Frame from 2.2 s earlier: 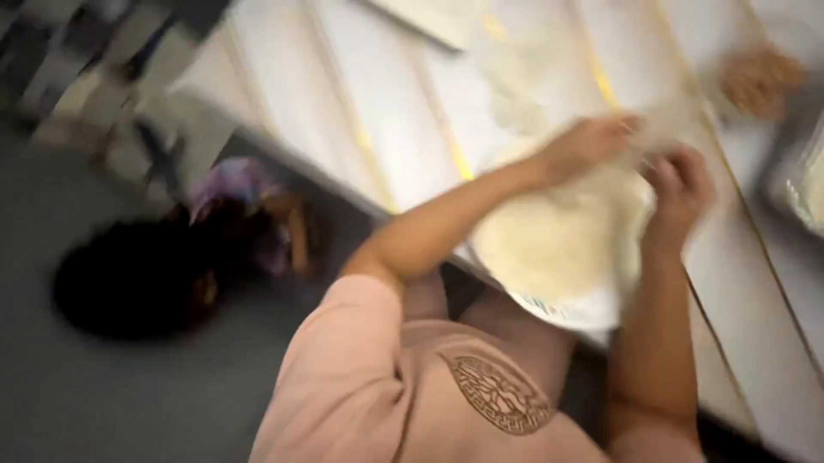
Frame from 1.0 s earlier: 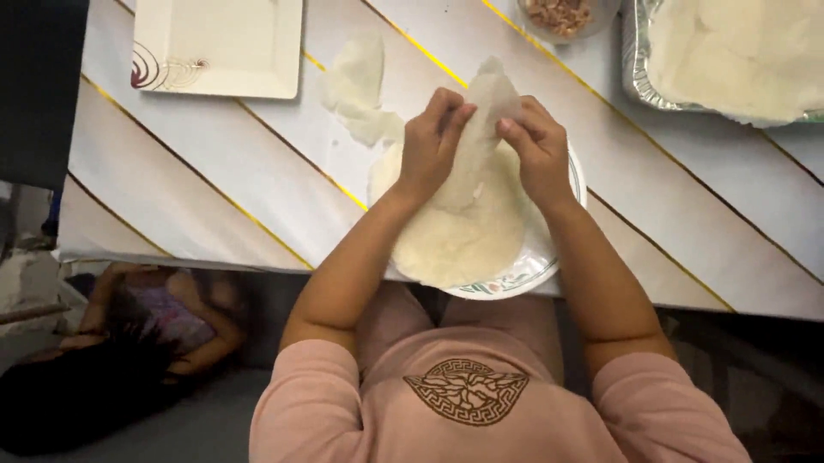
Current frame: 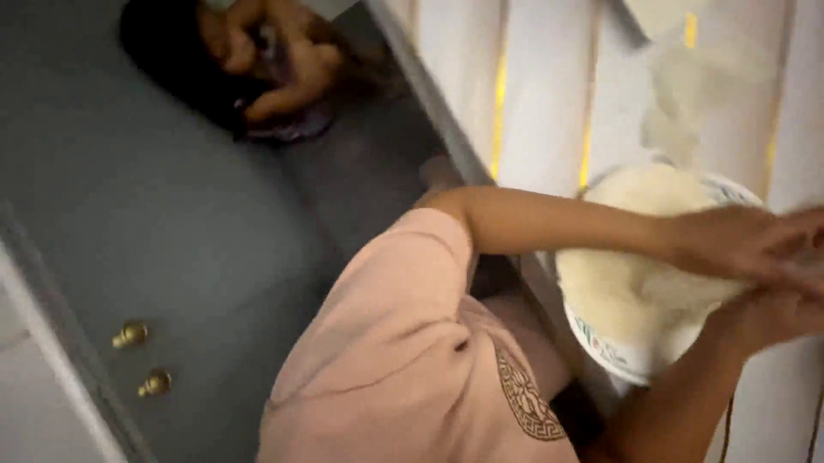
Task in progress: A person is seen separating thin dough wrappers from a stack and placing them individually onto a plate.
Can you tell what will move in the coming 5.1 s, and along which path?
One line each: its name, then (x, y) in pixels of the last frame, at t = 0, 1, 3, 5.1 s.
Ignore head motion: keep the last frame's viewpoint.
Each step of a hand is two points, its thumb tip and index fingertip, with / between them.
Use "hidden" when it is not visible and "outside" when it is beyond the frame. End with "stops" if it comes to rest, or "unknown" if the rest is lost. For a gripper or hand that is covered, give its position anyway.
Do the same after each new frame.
thin translucent dough wrapper: (721, 286) (753, 197) (787, 245) (782, 261)
left hand: (817, 291)/(823, 248) (813, 188)/outside outside (813, 212)/(760, 239)
right hand: (813, 255)/(822, 246) (822, 280)/(809, 258) outside (798, 310)/(799, 308)

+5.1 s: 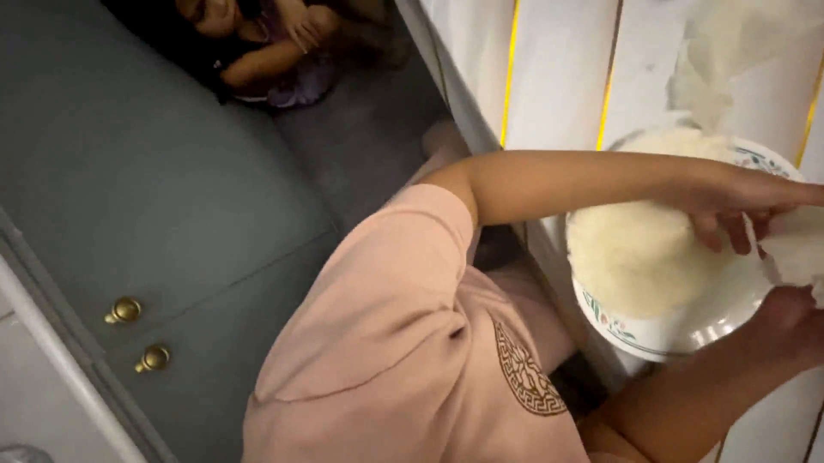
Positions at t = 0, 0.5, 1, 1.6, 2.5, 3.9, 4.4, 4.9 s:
thin translucent dough wrapper: (796, 244) (800, 238) (804, 231) outside outside outside outside outside
thin translucent dough wrapper: hidden hidden hidden hidden hidden hidden outside (801, 87)
left hand: outside/(774, 221) outside outside/(815, 220) outside outside outside outside outside

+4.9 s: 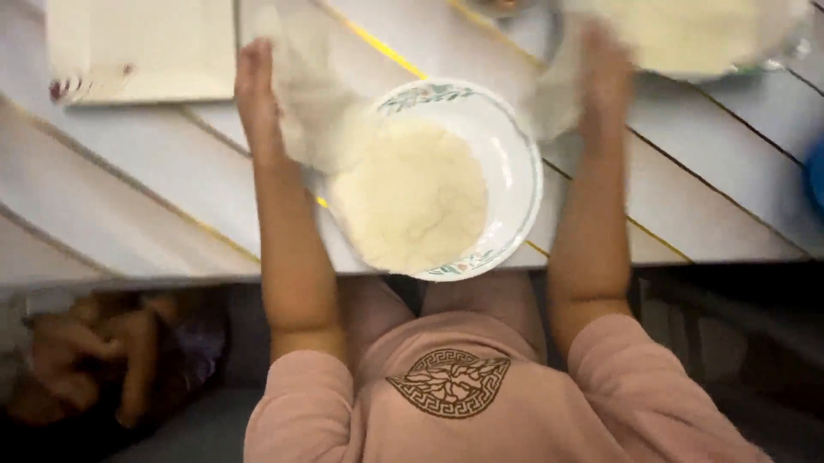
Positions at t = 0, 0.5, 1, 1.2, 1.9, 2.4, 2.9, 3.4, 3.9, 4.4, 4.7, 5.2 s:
thin translucent dough wrapper: (560, 90) (610, 64) (682, 26) (682, 26) hidden hidden hidden hidden hidden hidden hidden hidden
thin translucent dough wrapper: (309, 103) (325, 112) (398, 146) (417, 85) (670, 70) (634, 47) stops
stack of round dough wrappers: (408, 195) (408, 195) (408, 195) (408, 195) (408, 195) (414, 189) (443, 146) (436, 140) (436, 140) (438, 139) (443, 139) (445, 129)
left hand: (264, 45)/(274, 45) (294, 40)/(300, 48) (374, 100)/(385, 83) (372, 81)/(371, 64) (318, 53)/(318, 45) (318, 55)/(323, 47) (319, 55)/(324, 45) (332, 62)/(325, 63) (362, 78)/(354, 68) (392, 109)/(387, 89) (407, 177)/(431, 136) (420, 120)/(412, 95)

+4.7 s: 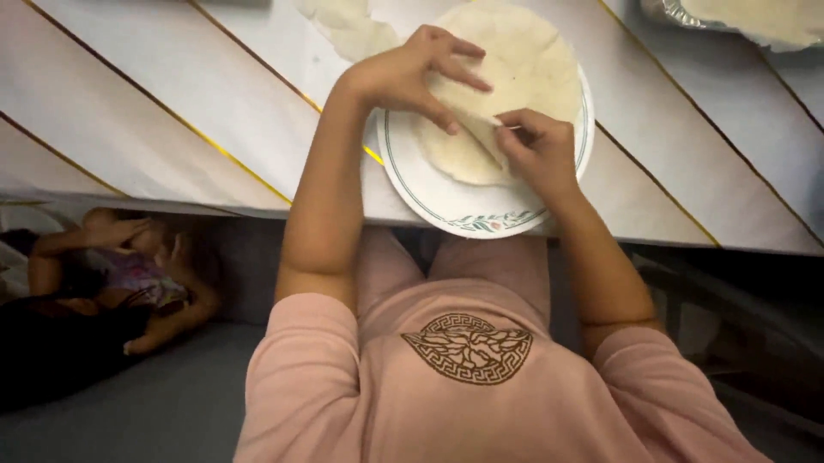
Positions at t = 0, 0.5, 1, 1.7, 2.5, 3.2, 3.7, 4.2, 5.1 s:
stack of round dough wrappers: (500, 90) (512, 78) (533, 74) (477, 71) (497, 117) (499, 113) (470, 87) (509, 164) (509, 164)
smaller stack of dough wrappers: hidden hidden hidden hidden (545, 95) (609, 92) outside (798, 107) (515, 42)
left hand: (455, 130)/(487, 85) (486, 64)/(483, 31) (498, 86)/(506, 69) (451, 68)/(430, 51) (498, 81)/(492, 65) (485, 88)/(487, 64) (441, 54)/(445, 30) outside (454, 84)/(478, 3)
right hand: (502, 129)/(495, 124) (492, 118)/(493, 114) (511, 122)/(517, 106) outside (532, 89)/(537, 101) (643, 84)/(645, 87) outside unknown

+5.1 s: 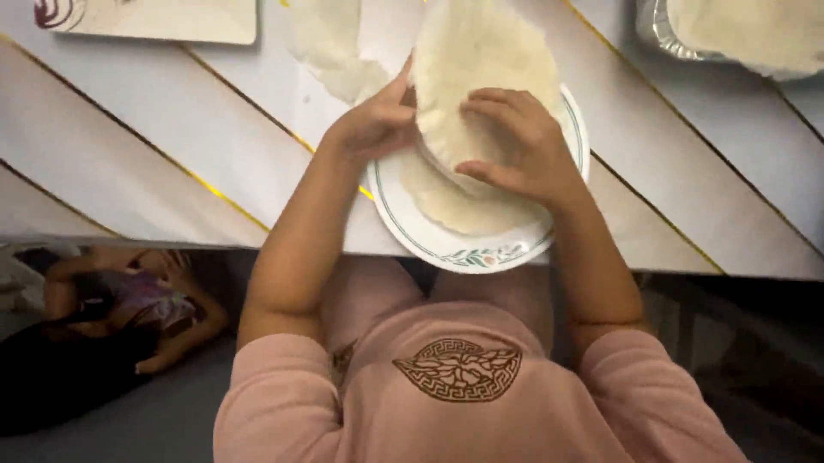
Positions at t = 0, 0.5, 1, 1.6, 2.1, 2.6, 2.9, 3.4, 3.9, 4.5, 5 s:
smaller stack of dough wrappers: (483, 84) (498, 78) (489, 76) (494, 86) (507, 159) (467, 105) (469, 101) (442, 119) (435, 109) (433, 99) (379, 75)
thin translucent dough wrapper: hidden hidden hidden hidden hidden hidden hidden (461, 98) (488, 101) (524, 78) (639, 52)
left hand: (425, 125)/(450, 42) (451, 128)/(470, 79) (454, 92)/(456, 82) (456, 118)/(446, 116) (448, 97)/(473, 73) (430, 71)/(453, 59) (449, 102)/(465, 76) (425, 69)/(420, 47) (390, 58)/(398, 86) (346, 38)/(363, 62) (299, 6)/(309, 39)
right hand: (456, 165)/(464, 109) (463, 137)/(477, 100) (504, 104)/(499, 122) (551, 76)/(543, 96) (480, 74)/(471, 83) (506, 72)/(510, 46) (489, 50)/(507, 17) (467, 70)/(481, 54) (505, 49)/(514, 68) (584, 23)/(591, 41) (719, 6)/(712, 32)

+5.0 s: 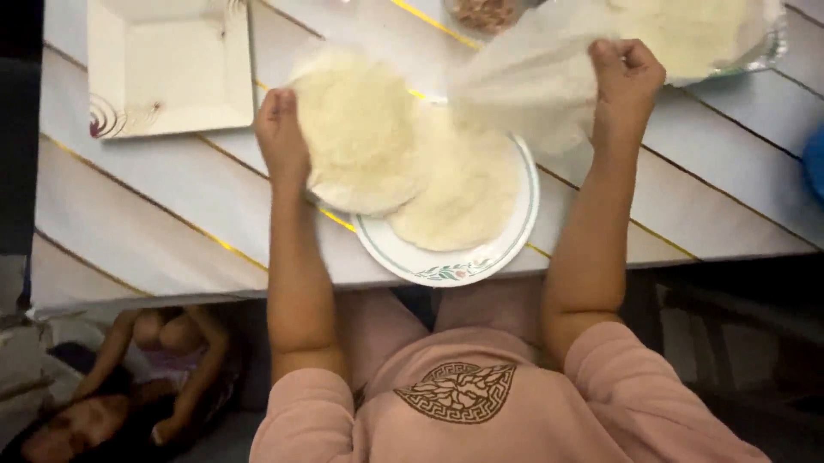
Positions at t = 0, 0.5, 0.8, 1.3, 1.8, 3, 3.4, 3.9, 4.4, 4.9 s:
smaller stack of dough wrappers: (354, 131) (387, 147) (397, 159) (402, 133) (406, 116) (429, 118) (428, 118) (422, 117) stops
thin translucent dough wrapper: (541, 80) (666, 19) (637, 42) stops
left hand: (287, 91)/(297, 113) (335, 95)/(347, 108) (349, 104)/(362, 113) (342, 101)/(385, 92) (363, 134)/(390, 102) (390, 156)/(415, 123) (399, 160)/(422, 130) (412, 151)/(421, 114) (417, 159)/(412, 153) (417, 159)/(408, 162)
right hand: (598, 41)/(601, 59) outside (458, 120)/(446, 79) (398, 187)/(396, 143) (411, 178)/(402, 150) (408, 175)/(420, 145) (402, 174)/(421, 137) (410, 170)/(427, 132) (423, 164)/(420, 143) (416, 160)/(424, 145)

